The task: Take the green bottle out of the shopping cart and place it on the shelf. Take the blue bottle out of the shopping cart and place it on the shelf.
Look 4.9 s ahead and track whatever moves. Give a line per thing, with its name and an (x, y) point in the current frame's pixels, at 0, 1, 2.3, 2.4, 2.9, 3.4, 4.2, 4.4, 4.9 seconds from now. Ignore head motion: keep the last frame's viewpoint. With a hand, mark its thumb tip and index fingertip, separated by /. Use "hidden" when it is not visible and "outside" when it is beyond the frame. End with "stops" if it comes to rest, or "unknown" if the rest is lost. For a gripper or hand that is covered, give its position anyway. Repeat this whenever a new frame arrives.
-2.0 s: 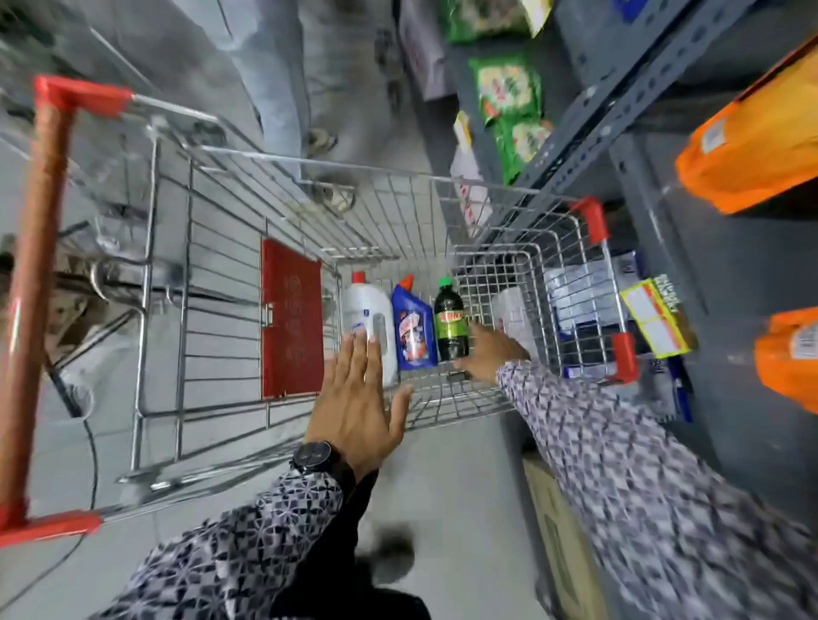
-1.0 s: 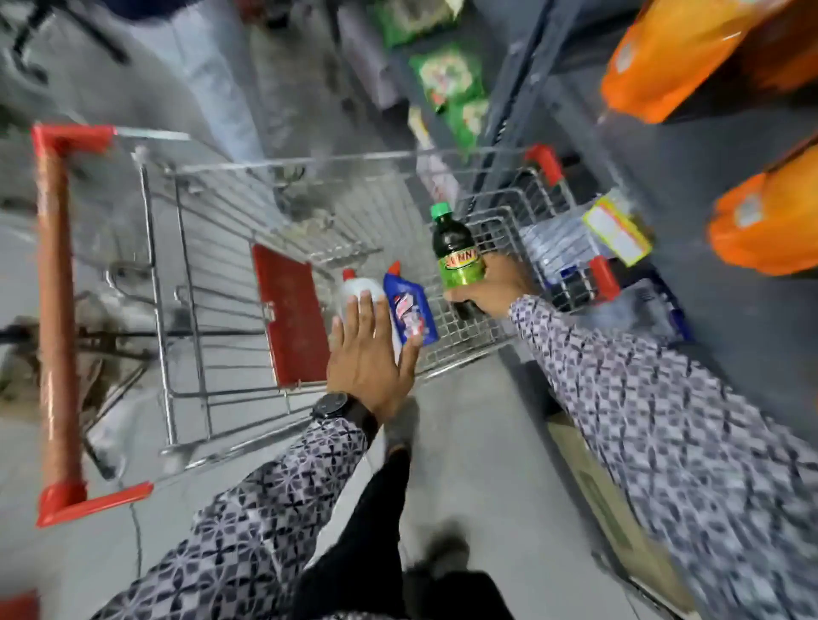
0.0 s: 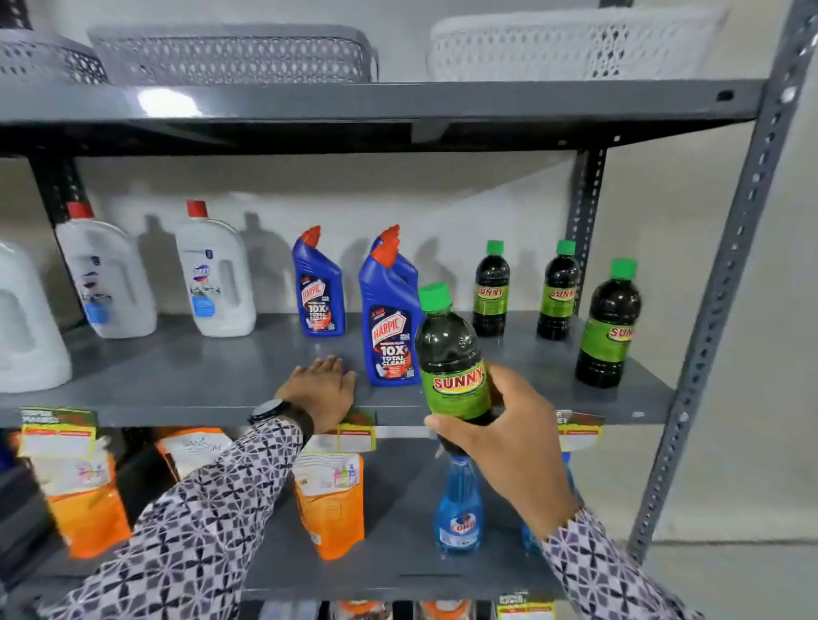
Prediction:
dark Sunny bottle with green cap and label: (451, 368) (489, 314) stops
blue Harpic bottle with red cap: hidden hidden outside outside outside (361, 361) (306, 308) (311, 309) hidden
left hand: (348, 375)/(337, 365) (325, 364)/(315, 337) outside outside outside (325, 405)/(324, 347) (279, 333)/(283, 298) (282, 332)/(284, 299) (24, 606)/(37, 578)
right hand: (430, 423)/(460, 378) (472, 350)/(506, 311) outside outside outside (377, 411)/(369, 371) (307, 329)/(321, 314) (306, 334)/(318, 314) (85, 555)/(88, 530)

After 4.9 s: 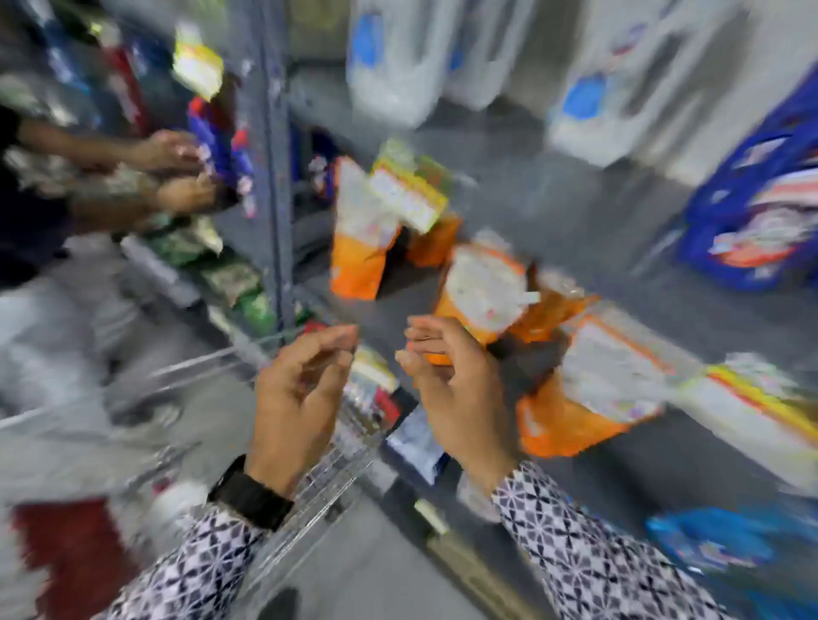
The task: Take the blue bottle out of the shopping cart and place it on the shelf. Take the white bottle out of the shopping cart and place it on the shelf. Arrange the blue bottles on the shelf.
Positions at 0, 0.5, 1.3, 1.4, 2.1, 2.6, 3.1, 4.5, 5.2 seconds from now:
blue Harpic bottle with red cap: hidden hidden hidden hidden hidden (736, 223) (736, 223) (736, 223) (753, 221)
white Domex bottle with red cap: (179, 509) (169, 533) (195, 507) (209, 478) outside outside (560, 80) stops
left hand: (342, 358)/(354, 340) (163, 528)/(157, 535) (175, 500)/(192, 509) (201, 480)/(198, 510) outside outside (505, 100)/(529, 48) (543, 146)/(576, 111) (716, 261)/(731, 222)
right hand: (404, 352)/(409, 326) (225, 513)/(237, 513) (208, 504)/(222, 493) (228, 478)/(252, 476) unknown

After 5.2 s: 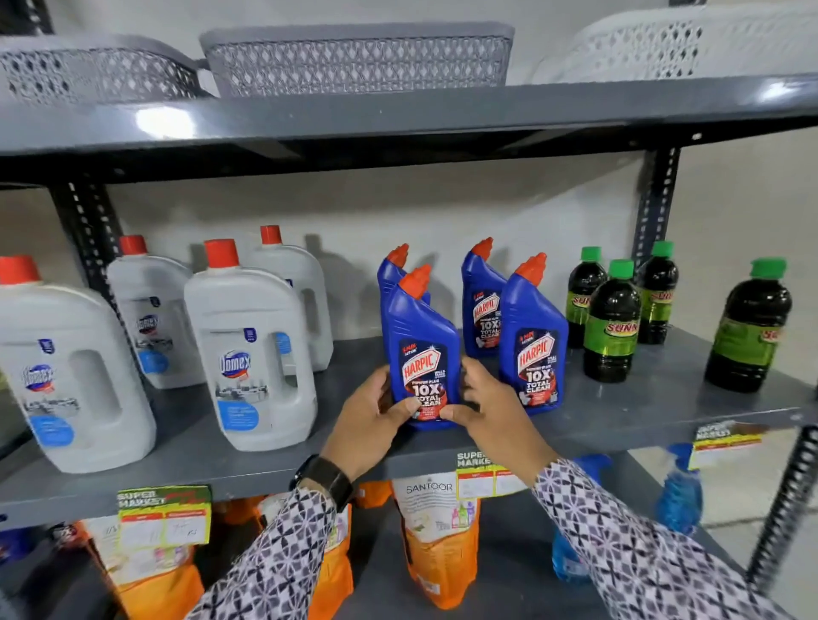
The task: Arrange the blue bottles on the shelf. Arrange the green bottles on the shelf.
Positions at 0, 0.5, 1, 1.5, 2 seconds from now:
dark Sunny bottle with green cap and label: (612, 323) (612, 323) (609, 320) (633, 333) (639, 336)
left hand: (417, 402)/(409, 372) (396, 405)/(373, 365) (636, 338)/(591, 310) (657, 370)/(643, 327) (668, 378)/(631, 327)
right hand: (441, 411)/(448, 357) (487, 426)/(490, 360) (625, 375)/(620, 316) (659, 390)/(650, 341) (669, 387)/(659, 342)

